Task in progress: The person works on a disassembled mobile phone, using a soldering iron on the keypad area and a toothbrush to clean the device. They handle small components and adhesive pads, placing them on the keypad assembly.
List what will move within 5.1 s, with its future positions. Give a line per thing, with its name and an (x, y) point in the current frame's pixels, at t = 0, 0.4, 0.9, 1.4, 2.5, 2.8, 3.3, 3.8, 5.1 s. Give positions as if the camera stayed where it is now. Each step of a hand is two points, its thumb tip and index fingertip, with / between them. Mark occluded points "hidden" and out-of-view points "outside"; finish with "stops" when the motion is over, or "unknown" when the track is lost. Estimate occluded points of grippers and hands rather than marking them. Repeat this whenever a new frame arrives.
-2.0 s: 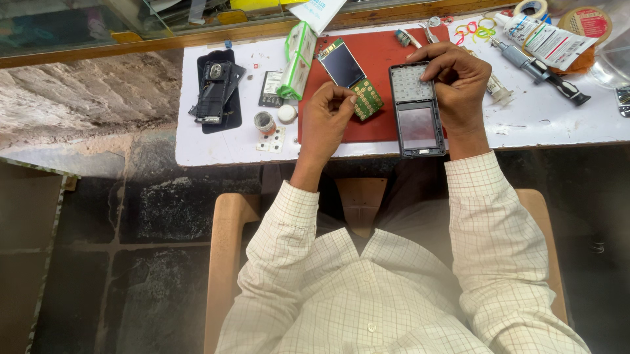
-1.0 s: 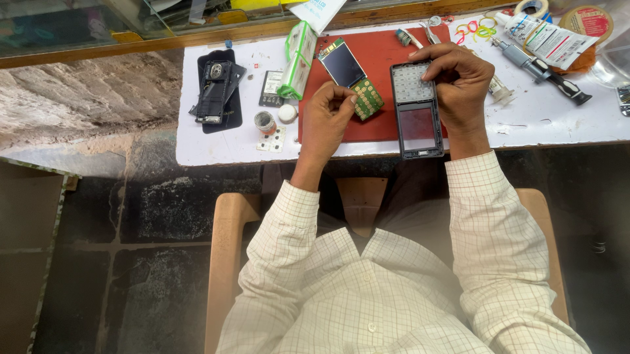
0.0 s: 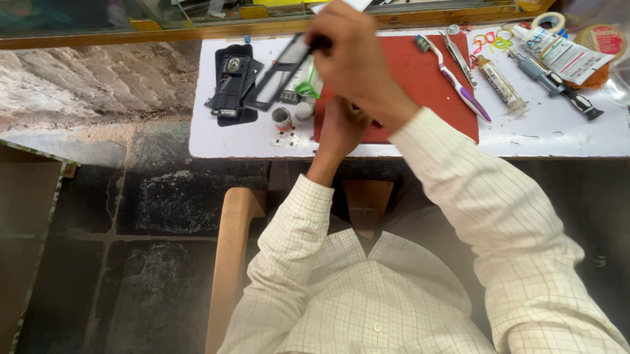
black phone front housing with keypad: (281, 72) (266, 72) (267, 86) stops
phone circuit board with screen: (369, 76) (372, 72) (379, 102) (374, 97) (370, 101) (371, 100) (377, 100) stops
left hand: (377, 104)/(375, 101) (386, 101)/(378, 89) (383, 105)/(378, 101) (376, 117)/(374, 115) (376, 138)/(372, 137) (376, 140)/(371, 124) (375, 140)/(379, 113) (370, 143)/(370, 137) (376, 138)/(373, 139)
right hand: (322, 43)/(315, 40) (277, 37)/(269, 38) (297, 44)/(281, 27) (444, 107)/(440, 96) (386, 141)/(388, 124) (390, 137)/(399, 116) (398, 137)/(408, 109) (396, 138)/(412, 105) (385, 142)/(404, 108)

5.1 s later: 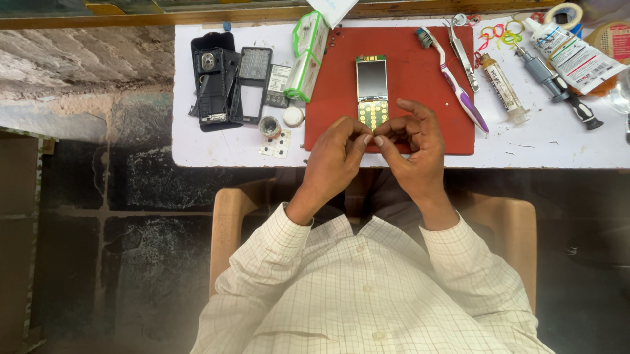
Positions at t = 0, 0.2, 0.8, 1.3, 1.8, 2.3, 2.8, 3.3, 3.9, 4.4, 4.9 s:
right hand: (379, 138)/(400, 104) (378, 137)/(398, 104) (381, 135)/(403, 101) (381, 137)/(404, 96) (382, 137)/(405, 92) (380, 140)/(407, 85) (379, 140)/(405, 88) (383, 136)/(407, 91) (379, 134)/(408, 88) (373, 136)/(400, 92) (374, 135)/(397, 99)

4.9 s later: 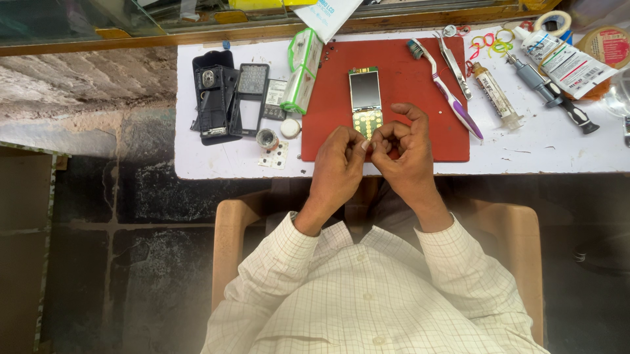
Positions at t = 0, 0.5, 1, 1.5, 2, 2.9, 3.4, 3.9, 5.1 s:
left hand: (366, 142)/(362, 145) (363, 141)/(360, 145) (355, 132)/(356, 135) (357, 128)/(359, 131) (364, 131)/(366, 133) (368, 128)/(371, 130) (368, 130)/(371, 132) (369, 132)/(371, 134) (366, 134)/(365, 139)
right hand: (372, 144)/(393, 109) (375, 144)/(396, 109) (416, 129)/(444, 99) (427, 119)/(431, 112) (373, 137)/(375, 136) (379, 130)/(377, 132) (375, 134)/(374, 131) (375, 134)/(374, 136) (372, 137)/(373, 140)

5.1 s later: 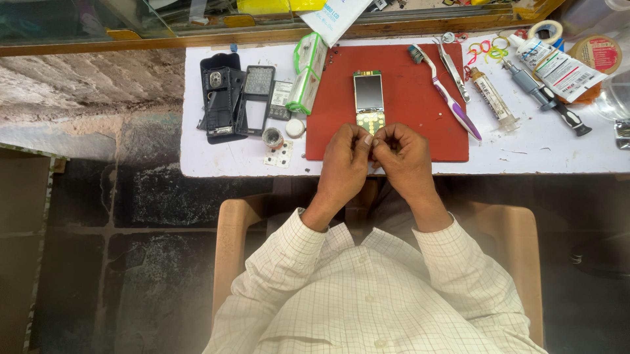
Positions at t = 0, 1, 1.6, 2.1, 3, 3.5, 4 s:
right hand: (374, 139)/(374, 143) (375, 140)/(374, 144) (380, 141)/(378, 142) (448, 129)/(445, 130) (368, 137)/(392, 117) (367, 137)/(391, 120) (392, 129)/(418, 114)

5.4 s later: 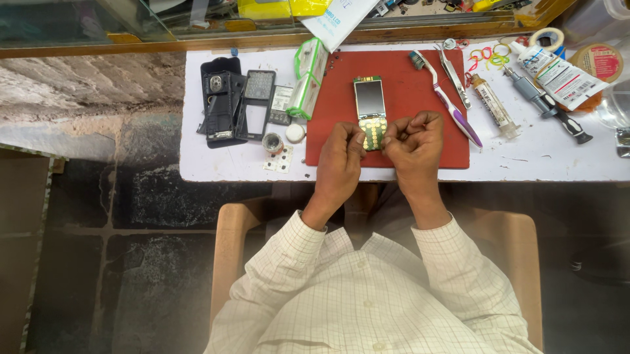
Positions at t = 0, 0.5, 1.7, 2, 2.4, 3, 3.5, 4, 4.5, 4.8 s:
left hand: (362, 133)/(360, 137) (365, 135)/(364, 139) (366, 138)/(362, 140) (361, 137)/(359, 139) (356, 132)/(356, 138) (363, 133)/(362, 136) (366, 138)/(368, 135) (368, 137)/(374, 144) (365, 132)/(366, 134) (365, 133)/(365, 136)
right hand: (386, 139)/(414, 123) (371, 142)/(397, 125) (373, 140)/(396, 127) (379, 136)/(403, 125) (436, 118)/(459, 110) (383, 134)/(380, 121) (375, 138)/(376, 133) (377, 145)/(378, 140) (381, 138)/(381, 120) (372, 136)/(372, 131)

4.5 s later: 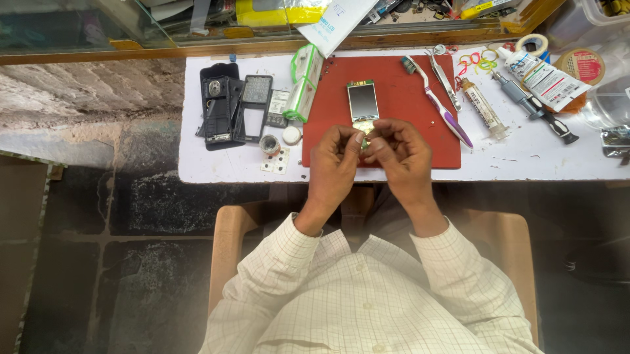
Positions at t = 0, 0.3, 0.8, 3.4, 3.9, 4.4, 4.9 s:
left hand: (360, 135)/(362, 137) (360, 136)/(360, 138) (361, 142)/(359, 145) (357, 158)/(355, 154) (361, 157)/(360, 154) (361, 159)/(360, 154) (362, 167)/(361, 161)
right hand: (376, 140)/(376, 123) (367, 139)/(367, 134) (367, 142)/(367, 146) unknown

